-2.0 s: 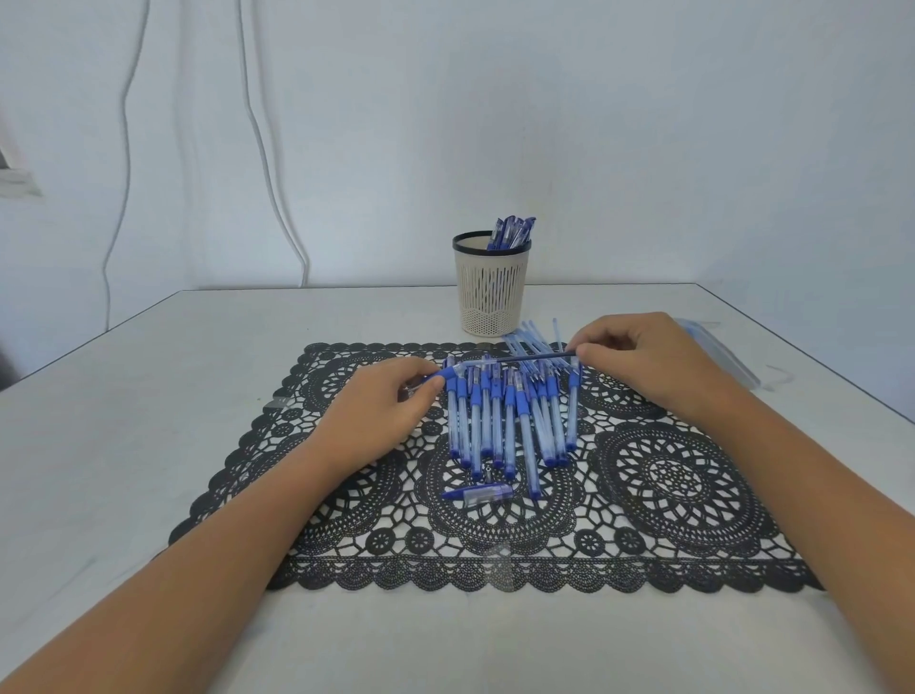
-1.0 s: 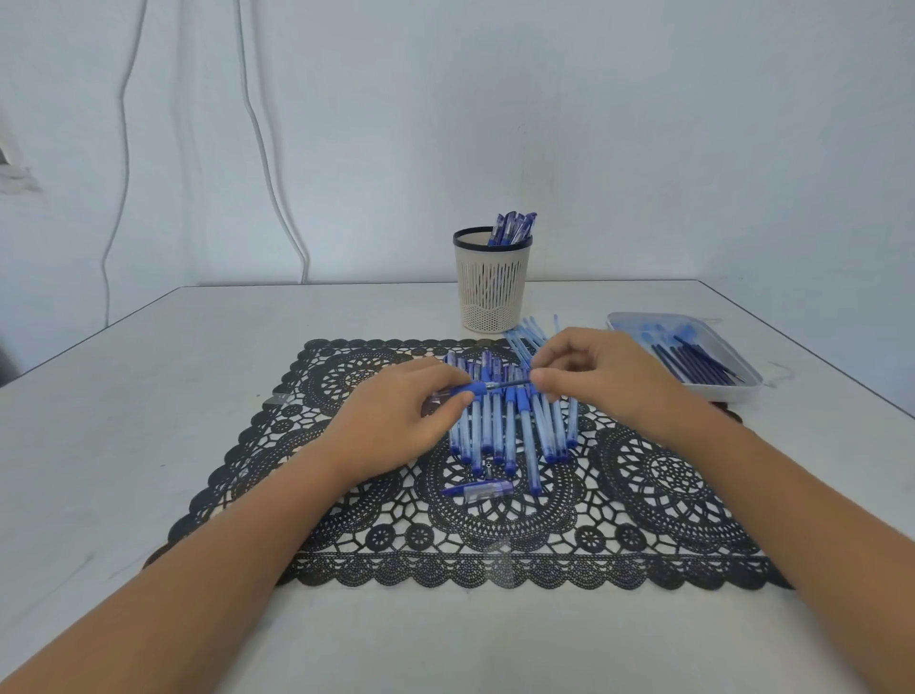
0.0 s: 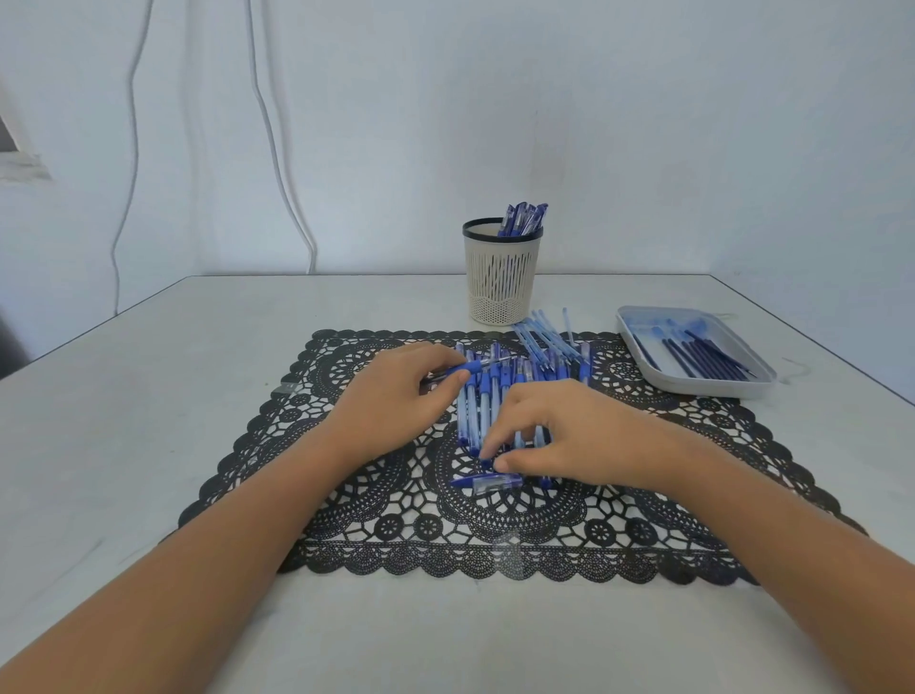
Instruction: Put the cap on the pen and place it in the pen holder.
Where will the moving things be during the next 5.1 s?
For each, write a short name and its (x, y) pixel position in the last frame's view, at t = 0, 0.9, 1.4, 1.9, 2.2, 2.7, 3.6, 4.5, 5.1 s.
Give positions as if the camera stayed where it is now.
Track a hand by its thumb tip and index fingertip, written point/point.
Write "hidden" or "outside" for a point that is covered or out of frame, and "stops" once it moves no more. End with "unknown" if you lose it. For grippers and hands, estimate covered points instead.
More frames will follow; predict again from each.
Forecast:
blue-grip pen: (446, 373) (462, 378) (471, 382) (476, 385) (477, 383) (450, 372) (471, 379) (449, 173) (508, 228)
clear blue pen cap: (488, 482) (488, 482) (488, 482) (488, 482) (488, 482) (487, 482) (531, 366) (450, 101) (513, 211)
small silver pen tip: (489, 462) (514, 369) (517, 374) (519, 378) (520, 377) (499, 362) hidden hidden hidden
left hand: (468, 369)/(471, 361) (491, 376)/(494, 373) (496, 379)/(499, 375) (497, 382)/(503, 376) (499, 380)/(504, 373) (470, 370)/(475, 359) (495, 376)/(503, 375) (452, 142)/(456, 139) (490, 220)/(494, 222)
right hand: (486, 463)/(471, 460) (515, 357)/(514, 372) (513, 353)/(513, 381) (512, 357)/(519, 382) (513, 359)/(527, 389) (479, 499)/(476, 475) (515, 371)/(508, 373) (566, 362)/(567, 341) (569, 360)/(568, 335)

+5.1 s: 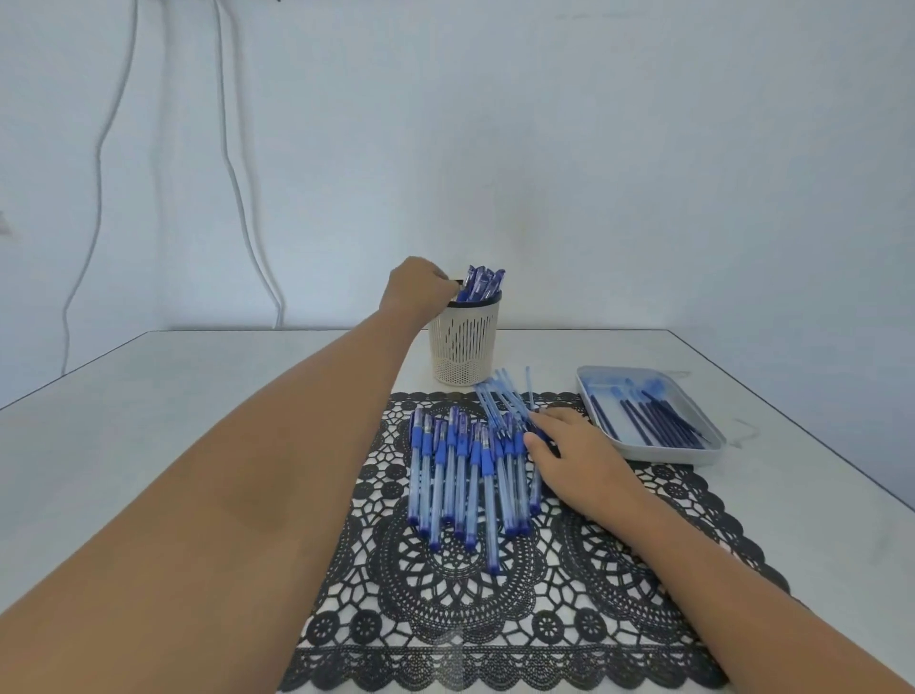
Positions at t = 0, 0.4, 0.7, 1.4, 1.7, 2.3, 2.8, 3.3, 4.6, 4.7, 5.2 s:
blue-grip pen: (415, 467) (415, 467) (417, 464) (403, 432) (429, 449) (428, 459) (387, 433) (401, 436) (419, 444) (420, 444) (402, 441)
clear blue pen cap: (417, 419) (417, 419) (417, 421) (450, 415) (482, 449) (481, 463) (448, 516) (441, 563) stops
small silver pen tip: hidden hidden hidden hidden hidden hidden (443, 420) (462, 425) (474, 440) (481, 440) (495, 429)
left hand: (448, 286)/(452, 288) (418, 379)/(416, 383) (420, 445)/(404, 457) (406, 435)/(415, 427) (439, 449)/(452, 449) (438, 460)/(450, 464) (402, 430)/(413, 426) (418, 434)/(430, 432) (436, 444)/(451, 435) (435, 446)/(451, 440) (417, 439)/(432, 441)
right hand: (524, 428)/(525, 399) (523, 428)/(523, 402) (523, 430)/(523, 404) (508, 416)/(501, 379) (461, 460)/(454, 427) (453, 469)/(473, 471) (419, 533)/(412, 522) (466, 422)/(480, 452) (471, 425)/(474, 436) (479, 417)/(479, 452) (490, 428)/(491, 421)

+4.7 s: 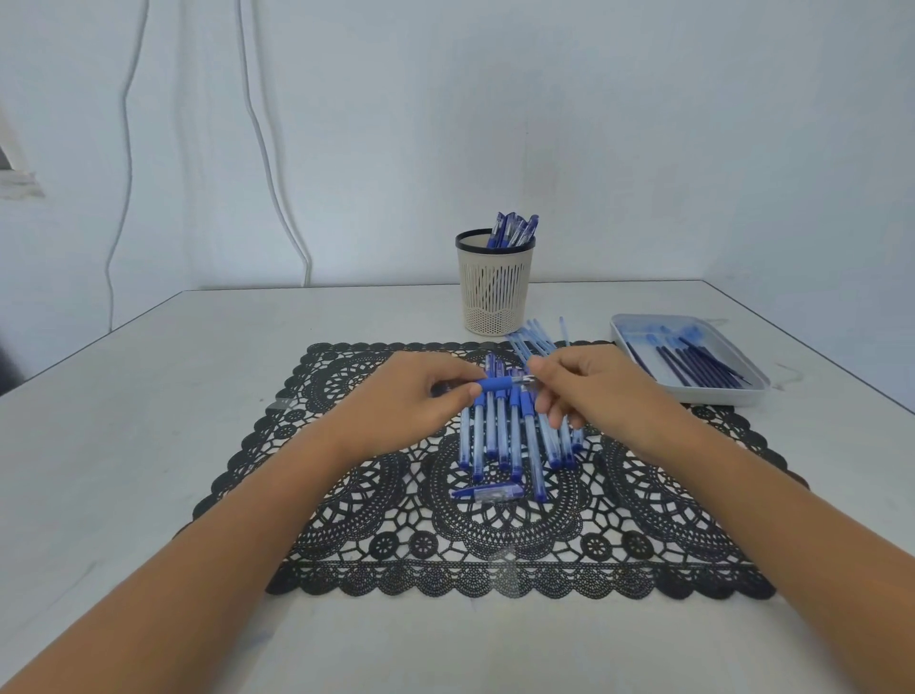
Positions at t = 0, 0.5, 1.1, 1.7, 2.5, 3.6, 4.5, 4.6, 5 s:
blue-grip pen: (463, 384) (445, 381) (448, 384) (453, 383) (444, 382) (444, 381) (439, 376) stops
small silver pen tip: (525, 378) (539, 367) (490, 468) hidden hidden hidden hidden hidden hidden
empty translucent refill: hidden hidden hidden (513, 374) (555, 353) hidden hidden hidden hidden
dark blue ink refill: hidden hidden hidden hidden hidden (665, 354) (536, 354) (532, 351) (531, 348)
left hand: (480, 384)/(494, 380) (461, 378)/(475, 381) (462, 381)/(473, 377) (468, 381)/(483, 377) (453, 380)/(460, 365) (455, 380)/(460, 366) (448, 374)/(465, 351) stops
right hand: (523, 356)/(523, 390) (534, 366)/(535, 359) (488, 466)/(469, 465) (537, 365)/(529, 374) (575, 343)/(583, 352) (664, 366)/(679, 370) (579, 338)/(556, 341) (583, 335)/(561, 337) (581, 335)/(559, 334)

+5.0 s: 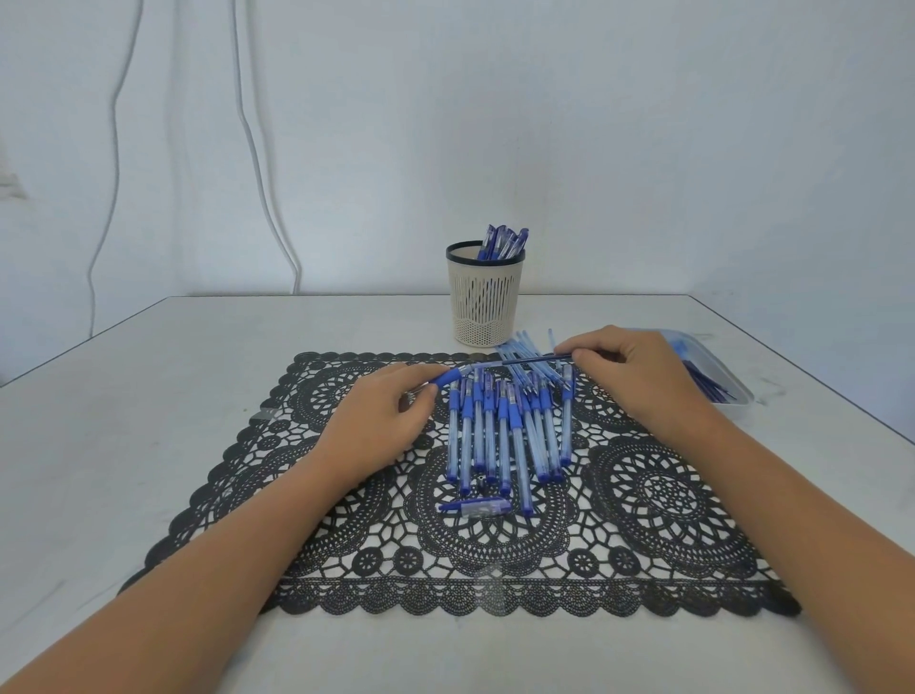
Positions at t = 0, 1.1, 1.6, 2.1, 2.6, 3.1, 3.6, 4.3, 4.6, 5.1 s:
blue-grip pen: (426, 386) (452, 388) (432, 380) (440, 386) (453, 392) (465, 403) (461, 402) (447, 393) (435, 386) (450, 394)
clear blue pen cap: (476, 507) (476, 507) (476, 507) (476, 507) (476, 507) (476, 507) (476, 507) (476, 507) (475, 507) (520, 382)
small silver pen tip: hidden hidden (478, 464) (517, 374) (511, 377) (515, 391) (509, 391) (499, 384) (489, 371) hidden
dark blue ink refill: (520, 361) (500, 374) hidden hidden hidden hidden hidden hidden hidden hidden
left hand: (436, 384)/(452, 361) (462, 389)/(480, 363) (441, 381)/(457, 358) (448, 386)/(466, 363) (464, 394)/(482, 370) (476, 402)/(498, 379) (473, 400)/(493, 379) (457, 395)/(464, 379) (445, 387)/(452, 370) (461, 396)/(472, 378)
right hand: (569, 348)/(548, 347) (527, 365)/(497, 363) (470, 461)/(458, 461) (517, 368)/(513, 363) (514, 371)/(508, 366) (514, 364)/(515, 402) (508, 379)/(514, 403) (483, 404)/(490, 346) (457, 524)/(450, 504) (530, 367)/(522, 375)

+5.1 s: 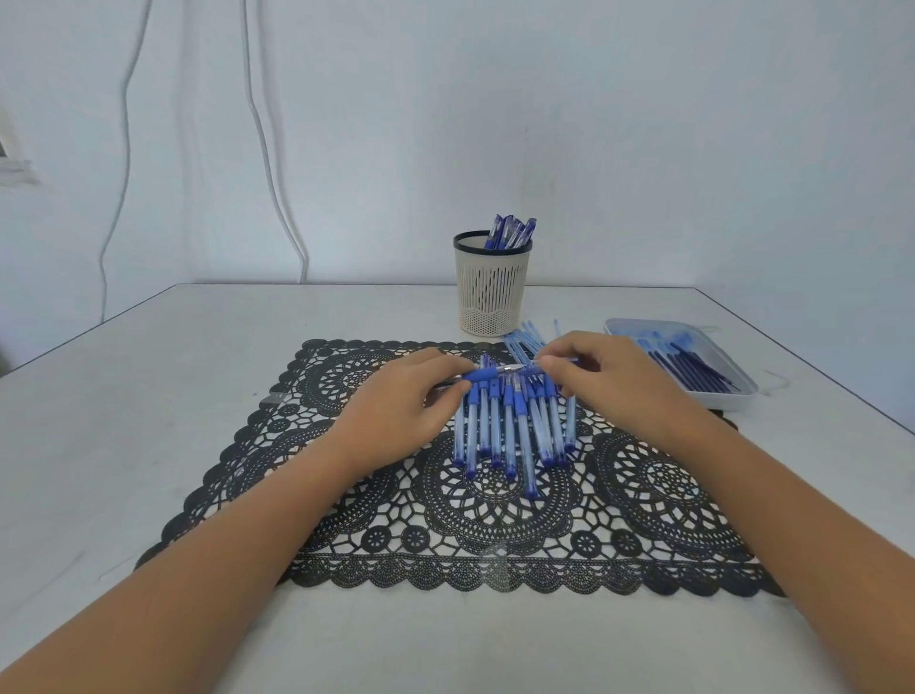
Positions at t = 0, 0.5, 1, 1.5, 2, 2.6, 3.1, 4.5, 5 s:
blue-grip pen: (457, 379) (474, 385) (463, 347) (460, 153) (494, 239) hidden hidden hidden hidden
clear blue pen cap: (526, 369) (533, 371) (507, 332) (434, 110) (500, 221) hidden hidden hidden hidden
blue-grip pen: (459, 422) (459, 422) (459, 422) (459, 422) (459, 422) (455, 415) (458, 374) (482, 386) (458, 378)
clear blue pen cap: hidden hidden hidden (461, 369) (461, 369) (460, 373) (499, 364) (526, 394) (540, 381)
left hand: (468, 382)/(479, 365) (486, 381)/(499, 380) (474, 350)/(480, 352) (461, 152)/(458, 148) (473, 224)/(472, 218) (459, 400)/(445, 406) (461, 377)/(460, 372) (496, 391)/(489, 384) (464, 385)/(468, 373)
right hand: (536, 354)/(528, 362) (515, 365)/(504, 371) (546, 342)/(530, 324) (546, 377)/(546, 356) (548, 379)/(544, 354) (549, 381)/(540, 353) (527, 366)/(519, 333) (504, 394)/(521, 414) (532, 380)/(524, 391)

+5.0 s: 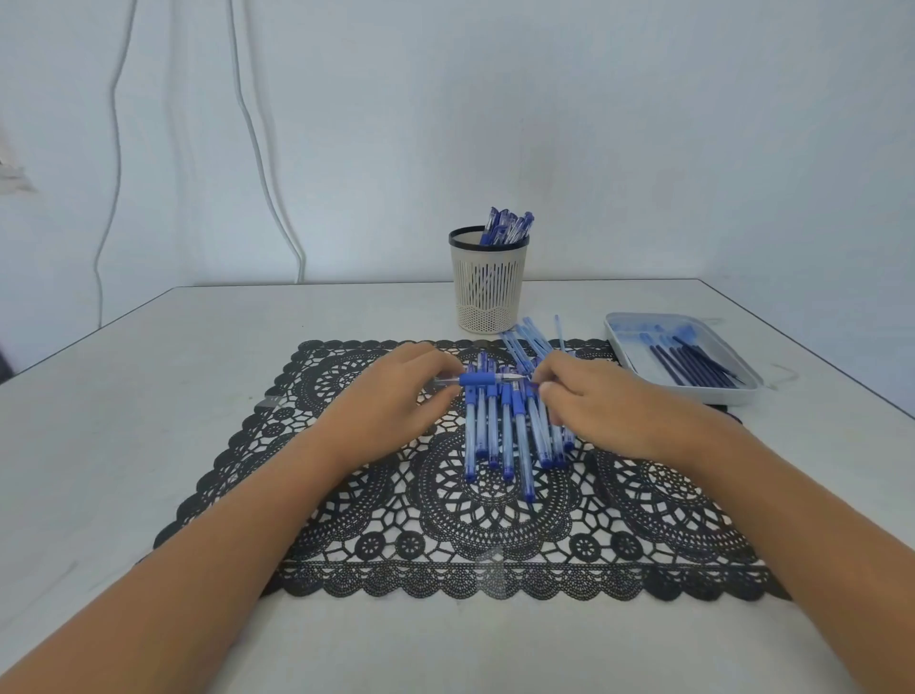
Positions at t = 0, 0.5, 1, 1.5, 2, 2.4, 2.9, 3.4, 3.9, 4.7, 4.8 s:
blue-grip pen: (452, 379) (439, 377) (462, 382) (460, 383) (458, 382) (449, 383) (430, 384) (436, 385) (454, 388) (436, 381) (436, 381)
clear blue pen cap: (538, 379) (465, 495) (472, 500) stops
small silver pen tip: (512, 378) (499, 369) (521, 377) (520, 380) (523, 378) (528, 374) (475, 456) (476, 472) hidden hidden hidden
empty translucent refill: hidden hidden hidden hidden hidden hidden hidden hidden (508, 387) (547, 352) (546, 351)
left hand: (460, 386)/(464, 373) (447, 381)/(453, 367) (469, 388)/(478, 372) (477, 384)/(485, 375) (476, 385)/(483, 375) (464, 384)/(473, 377) (448, 380)/(453, 377) (453, 384)/(458, 377) (471, 392)/(477, 380) (450, 381)/(454, 373) (450, 381)/(454, 372)
right hand: (528, 379)/(521, 391) (447, 506)/(439, 488) (519, 351)/(526, 395) (512, 350)/(516, 387) (500, 385)/(506, 368) (517, 373)/(514, 368) (470, 449)/(451, 450) (474, 466)/(453, 460) (511, 384)/(503, 383) (572, 345)/(573, 352) (567, 345)/(568, 350)

